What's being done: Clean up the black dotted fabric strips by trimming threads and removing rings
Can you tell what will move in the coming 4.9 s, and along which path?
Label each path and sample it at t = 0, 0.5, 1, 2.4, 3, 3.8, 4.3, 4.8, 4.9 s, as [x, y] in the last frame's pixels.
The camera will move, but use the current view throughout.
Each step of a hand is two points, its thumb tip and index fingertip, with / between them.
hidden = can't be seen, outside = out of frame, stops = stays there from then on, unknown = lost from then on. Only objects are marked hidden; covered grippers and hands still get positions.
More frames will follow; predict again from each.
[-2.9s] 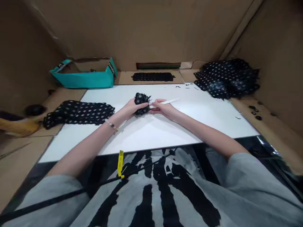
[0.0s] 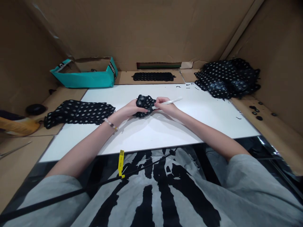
left hand: [149, 112]/[149, 104] [150, 113]/[150, 105] [148, 113]/[149, 106] [149, 107]/[147, 101] [148, 110]/[148, 103] [147, 112]/[148, 102] [148, 115]/[148, 101] [149, 111]/[148, 99] [149, 111]/[148, 97]
right hand: [153, 104]/[157, 106] [154, 106]/[158, 108] [152, 106]/[156, 110] [153, 102]/[158, 104] [153, 104]/[157, 108] [157, 99]/[162, 103] [155, 104]/[158, 108] stops

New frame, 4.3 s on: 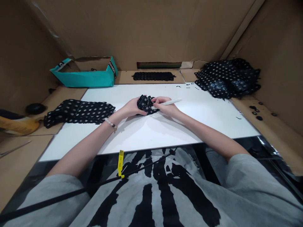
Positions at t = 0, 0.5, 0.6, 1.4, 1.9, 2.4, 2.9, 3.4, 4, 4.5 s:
white pen-like tool: [168, 103] [167, 104] [167, 104] [162, 108] [167, 102] [166, 105] [165, 105] [161, 108] [169, 101] [164, 107]

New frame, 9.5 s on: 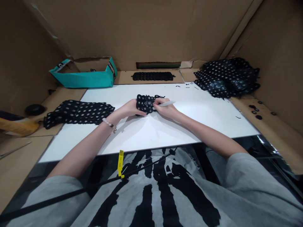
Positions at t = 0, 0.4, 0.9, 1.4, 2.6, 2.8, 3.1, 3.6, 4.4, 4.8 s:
black perforated strip: [147, 104] [147, 105] [147, 104] [147, 103] [149, 104] [149, 104] [149, 104] [149, 103] [151, 101] [152, 100]
left hand: [147, 116]/[147, 106] [148, 113]/[148, 105] [147, 112]/[147, 101] [149, 111]/[148, 103] [148, 113]/[148, 98] [148, 112]/[149, 100] [149, 112]/[149, 103] [148, 113]/[149, 105] [148, 112]/[150, 102] [148, 112]/[149, 101]

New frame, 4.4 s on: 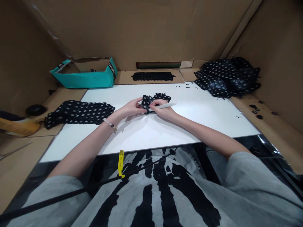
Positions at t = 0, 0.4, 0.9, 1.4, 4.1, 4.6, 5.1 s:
black perforated strip: [151, 101] [152, 100] [153, 100] [132, 111] [129, 117] [132, 117] [127, 115]
white pen-like tool: [163, 106] [164, 105] [161, 110] [173, 99] [162, 102] stops
left hand: [148, 112]/[150, 102] [149, 112]/[149, 101] [148, 113]/[148, 102] [102, 117]/[104, 99] [152, 110]/[152, 110] [153, 111]/[153, 110] [152, 108]/[153, 106]
right hand: [151, 106]/[154, 111] [152, 105]/[155, 110] [150, 107]/[152, 111] [172, 99]/[169, 94] unknown

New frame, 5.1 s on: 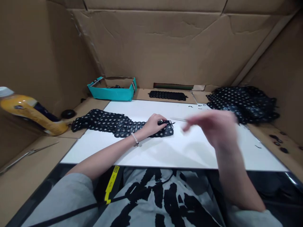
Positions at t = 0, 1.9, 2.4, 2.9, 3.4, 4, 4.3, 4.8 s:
small black ring: hidden hidden hidden hidden hidden [167, 118] [160, 116] [149, 114]
left hand: [167, 124]/[168, 122] [167, 124]/[166, 122] [167, 124]/[167, 122] [163, 118]/[165, 117] [159, 113]/[161, 115] [159, 115]/[160, 114] [164, 120]/[164, 121] [144, 110]/[143, 104]

